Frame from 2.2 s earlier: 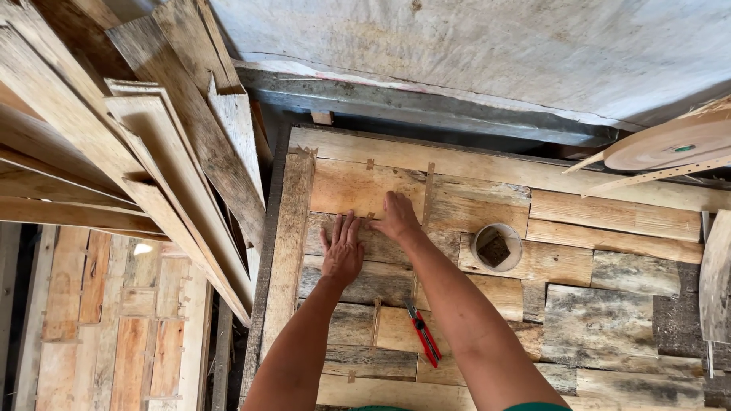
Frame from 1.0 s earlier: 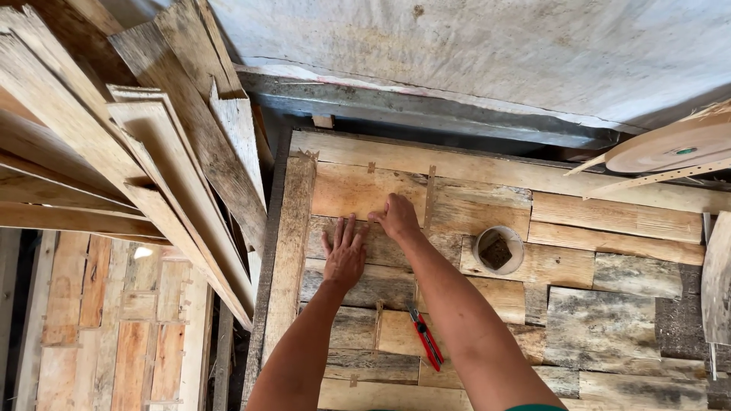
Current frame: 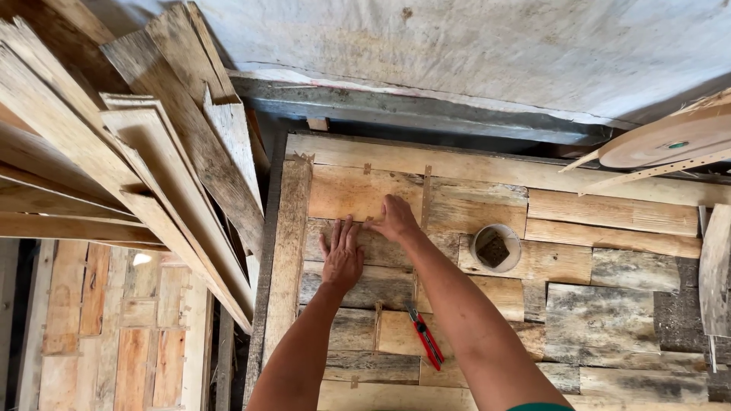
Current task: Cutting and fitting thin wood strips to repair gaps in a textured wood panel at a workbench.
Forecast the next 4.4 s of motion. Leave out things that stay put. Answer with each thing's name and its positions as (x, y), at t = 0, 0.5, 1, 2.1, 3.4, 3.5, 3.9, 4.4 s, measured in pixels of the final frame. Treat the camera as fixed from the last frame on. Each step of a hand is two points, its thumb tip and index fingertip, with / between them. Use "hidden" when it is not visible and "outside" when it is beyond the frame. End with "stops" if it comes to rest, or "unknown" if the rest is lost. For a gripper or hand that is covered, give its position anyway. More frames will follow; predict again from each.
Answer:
left hand: (361, 247)/(356, 225) (361, 246)/(356, 223) (359, 244)/(354, 216) (363, 185)/(354, 161) stops
right hand: (363, 227)/(385, 214) (364, 231)/(385, 208) (361, 218)/(383, 208) (367, 172)/(388, 168) (368, 164)/(387, 165) (369, 159)/(388, 167) (382, 159)/(393, 170) (383, 162)/(382, 163)

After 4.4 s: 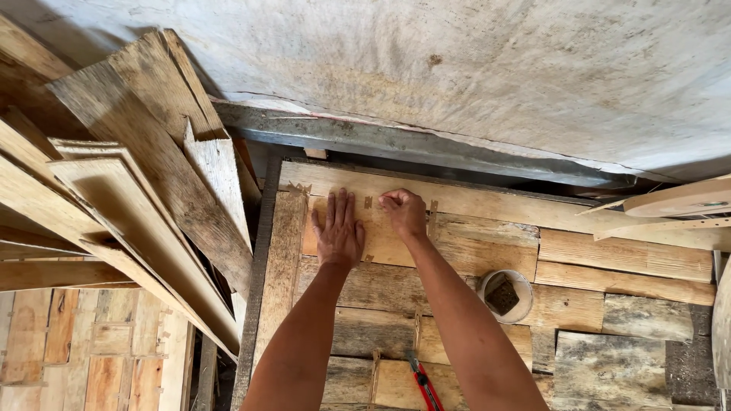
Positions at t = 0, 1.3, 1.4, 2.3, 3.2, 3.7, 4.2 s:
right hand: (381, 197)/(381, 197) (366, 199)/(387, 194) (366, 201)/(387, 195) (366, 194)/(384, 195) (367, 193)/(385, 193) (362, 200)/(386, 195) (364, 201)/(387, 196)

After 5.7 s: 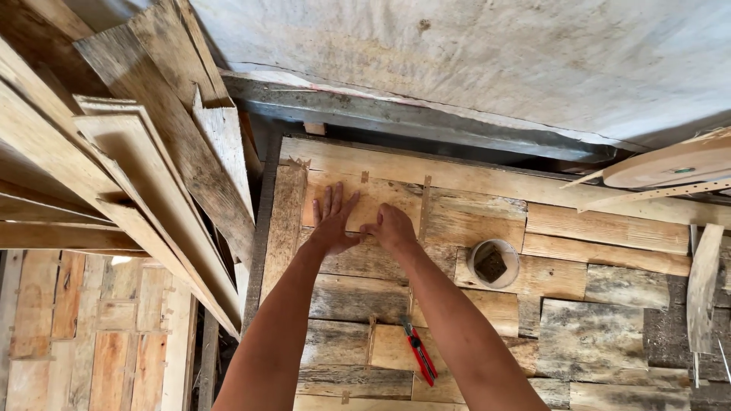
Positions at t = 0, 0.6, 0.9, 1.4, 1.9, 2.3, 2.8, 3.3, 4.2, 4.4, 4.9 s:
red utility knife: (419, 352) (419, 352) (419, 352) (419, 352) (419, 352) (419, 352) (392, 350) (403, 344) (413, 354) (420, 356) (495, 357)
plastic cup with sponge: (493, 264) (493, 264) (493, 264) (493, 264) (493, 264) (493, 264) (493, 264) (493, 264) (481, 272) (489, 293) (561, 321)
left hand: (362, 240)/(356, 192) (362, 239)/(355, 188) (365, 231)/(359, 190) (356, 300)/(353, 294) (344, 339)/(350, 323) (353, 346)/(350, 319) (396, 340)/(375, 334) (412, 346)/(392, 338) (422, 364)/(404, 350) (429, 365)/(411, 351) (503, 366)/(487, 348)
right hand: (359, 230)/(383, 224) (363, 222)/(381, 225) (385, 234)/(386, 231) (437, 322)/(435, 327) (434, 355)/(429, 342) (428, 357)/(428, 345) (454, 330)/(451, 321) (489, 289)/(499, 270) (490, 274)/(479, 277) (497, 300)/(488, 291) (558, 326)/(547, 314)

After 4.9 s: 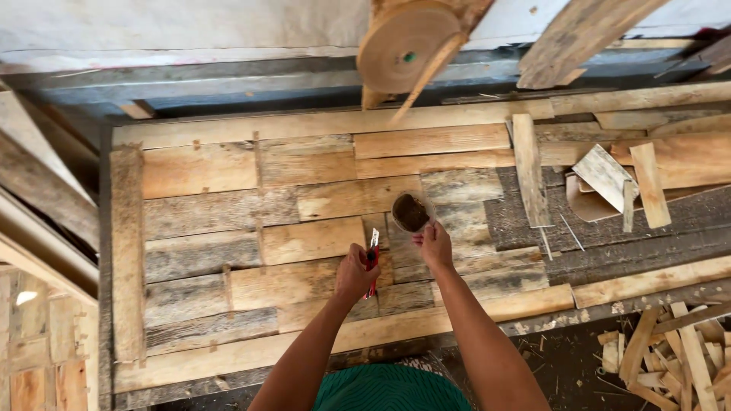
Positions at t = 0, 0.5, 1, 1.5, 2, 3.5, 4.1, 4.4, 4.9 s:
red utility knife: (372, 261) (421, 228) (421, 230) (423, 244) stops
plastic cup with sponge: (412, 211) (465, 188) stops
strip of perforated brown paper tape: hidden hidden hidden hidden (430, 104) (402, 140) (380, 145) (373, 154) (358, 176)
left hand: (378, 265)/(362, 255) (435, 235)/(422, 225) (441, 226)/(428, 223) (434, 183)/(429, 187) (407, 148)/(403, 149) (381, 72)/(382, 72) (412, 173)/(411, 173) (422, 152)/(419, 143) (420, 144)/(417, 146)
right hand: (428, 223)/(422, 219) (474, 201)/(466, 198) (483, 193)/(482, 189) (476, 143)/(470, 147) (448, 89)/(445, 80) (432, 118)/(426, 121) (442, 113)/(445, 115) (431, 133)/(428, 138) (412, 168)/(422, 170)

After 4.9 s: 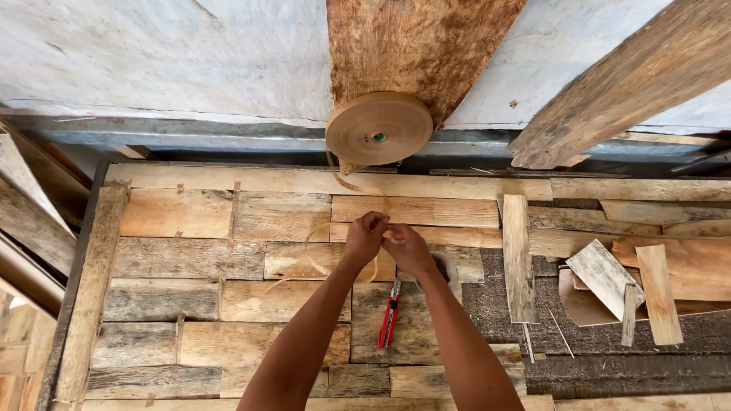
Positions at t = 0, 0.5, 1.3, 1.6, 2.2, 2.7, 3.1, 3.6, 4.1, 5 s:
strip of perforated brown paper tape: (320, 242) (315, 245) (314, 246) (313, 246) (313, 250) (312, 250) (315, 251) (333, 273) (338, 311) (313, 339)
left hand: (387, 220)/(387, 220) (386, 224)/(387, 224) (385, 224)/(386, 225) (387, 224)/(388, 224) (384, 246)/(384, 243) (381, 253)/(382, 250) (373, 255)/(372, 239) (375, 283)/(372, 271) (302, 314)/(290, 318) (379, 336)/(384, 339)
right hand: (379, 242)/(390, 245) (390, 223)/(390, 217) (390, 220)/(393, 220) (399, 217)/(401, 219) (428, 210)/(434, 201) (430, 216)/(451, 204) (384, 243)/(378, 242) (383, 273)/(379, 275) (445, 268)/(447, 268) (411, 326)/(413, 317)

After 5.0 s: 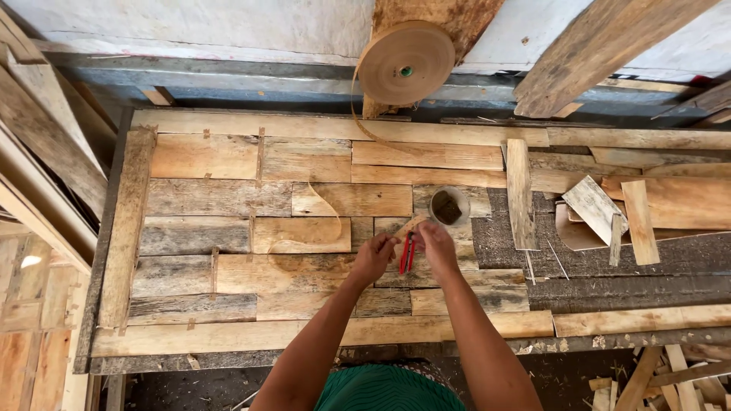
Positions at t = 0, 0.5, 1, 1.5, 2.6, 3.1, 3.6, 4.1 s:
strip of perforated brown paper tape: (337, 245) (340, 240) (420, 231) (425, 227) (384, 246) (377, 247) stops
left hand: (395, 240)/(399, 244) (415, 232)/(414, 241) (420, 232)/(413, 243) (424, 230)/(416, 245) (376, 251)/(366, 265) (358, 253)/(347, 269) (356, 254)/(346, 271) (356, 262)/(353, 268)
right hand: (423, 227)/(424, 221) (427, 223)/(422, 224) (463, 200)/(464, 203) (436, 217)/(449, 219) (431, 218)/(450, 222) (439, 214)/(451, 223) (459, 203)/(459, 206) (440, 204)/(442, 205)

